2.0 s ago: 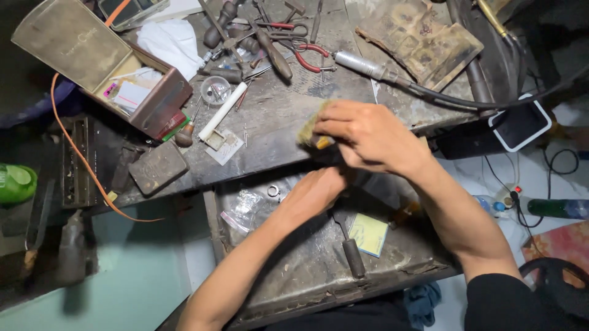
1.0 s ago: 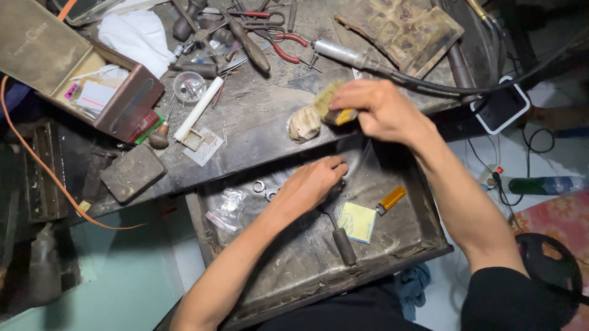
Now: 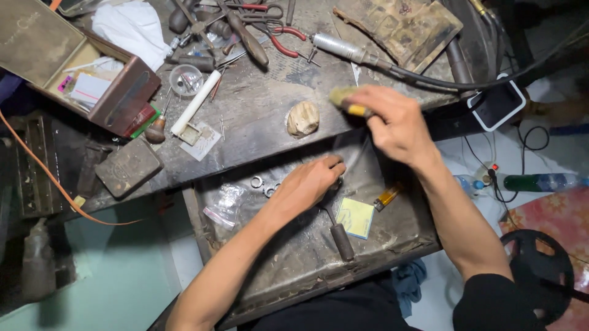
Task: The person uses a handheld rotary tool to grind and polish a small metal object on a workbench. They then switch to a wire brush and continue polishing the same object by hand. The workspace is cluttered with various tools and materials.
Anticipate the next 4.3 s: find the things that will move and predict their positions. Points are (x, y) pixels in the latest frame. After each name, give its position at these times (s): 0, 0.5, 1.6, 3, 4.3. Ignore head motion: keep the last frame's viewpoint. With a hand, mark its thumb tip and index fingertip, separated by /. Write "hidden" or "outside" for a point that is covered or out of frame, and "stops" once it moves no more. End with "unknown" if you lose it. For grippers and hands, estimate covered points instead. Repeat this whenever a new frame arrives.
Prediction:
yellow-handled brush: (351, 104) (333, 147) hidden (245, 113) (268, 167)
left hand: (330, 185)/(339, 174) (324, 181)/(331, 179) (315, 176)/(320, 176) (322, 185)/(328, 180) (326, 186)/(326, 185)
right hand: (369, 118)/(344, 105) (361, 142)/(338, 137) (287, 93)/(280, 64) (271, 122)/(260, 117) (287, 157)/(281, 149)

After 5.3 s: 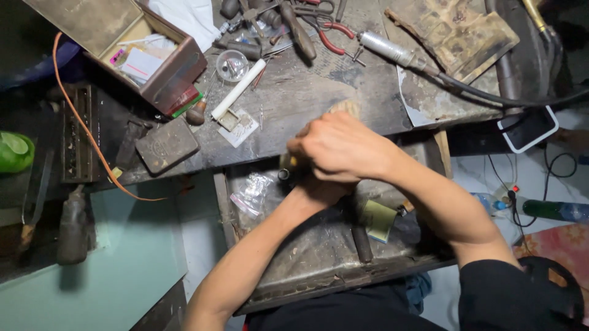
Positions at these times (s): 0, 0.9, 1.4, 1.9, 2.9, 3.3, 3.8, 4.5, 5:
yellow-handled brush: (290, 160) (323, 168) (353, 136) (339, 162) (348, 157) (332, 219) (347, 157) (344, 174) (348, 162)
small metal ring: hidden hidden hidden hidden hidden hidden (324, 171) (316, 170) (311, 170)
left hand: (355, 182)/(357, 175) (370, 177)/(379, 174) (354, 195)/(355, 194) (337, 185)/(342, 182) (333, 186)/(343, 176) (329, 182)/(336, 170) (330, 179)/(328, 166) (320, 166)/(323, 163) (306, 154)/(320, 161)
right hand: (311, 160)/(308, 152) (328, 168)/(321, 147) (343, 157)/(348, 145) (343, 169)/(339, 155) (367, 169)/(359, 157) (384, 231)/(336, 197) (363, 169)/(358, 162) (349, 171)/(357, 168) (343, 167)/(348, 162)

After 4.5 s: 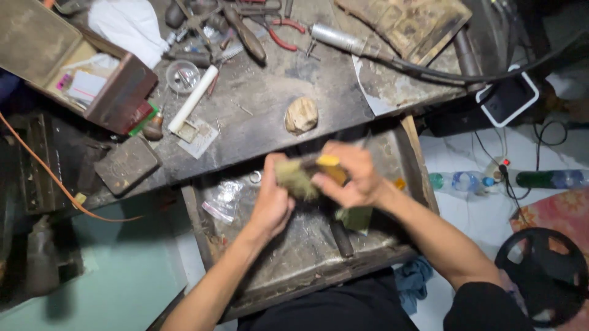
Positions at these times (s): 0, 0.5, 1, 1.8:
yellow-handled brush: (311, 172) (314, 159) (323, 155) (316, 161)
left hand: (289, 166)/(293, 162) (274, 156)/(288, 161) (292, 167)/(287, 151) (289, 166)/(293, 167)

